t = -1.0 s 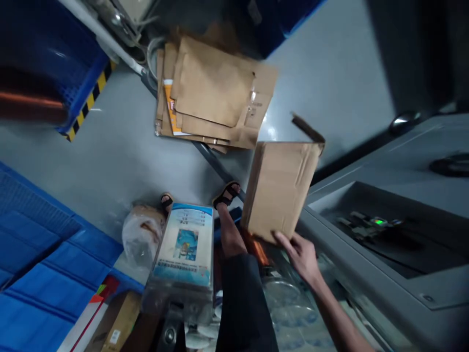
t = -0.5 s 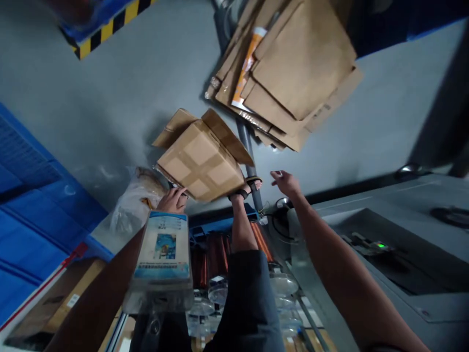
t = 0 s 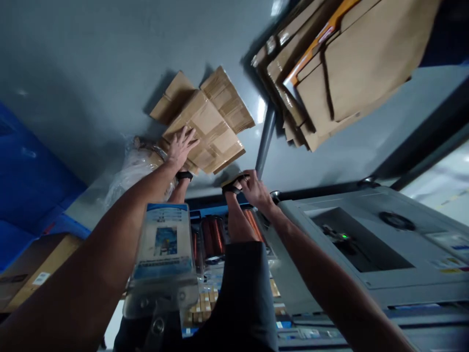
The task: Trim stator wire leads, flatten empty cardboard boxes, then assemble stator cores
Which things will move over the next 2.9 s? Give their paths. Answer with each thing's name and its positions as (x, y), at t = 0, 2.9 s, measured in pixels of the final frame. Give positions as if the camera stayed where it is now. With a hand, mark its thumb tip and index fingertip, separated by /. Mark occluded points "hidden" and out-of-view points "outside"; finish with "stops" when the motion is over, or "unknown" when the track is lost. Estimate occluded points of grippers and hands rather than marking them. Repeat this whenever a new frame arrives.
small brown cardboard box: (205, 129) (193, 120)
slim utility knife: (239, 183) (211, 123)
left hand: (188, 148)/(199, 141) (170, 174)/(177, 164)
right hand: (236, 179)/(236, 174) (208, 129)/(214, 124)

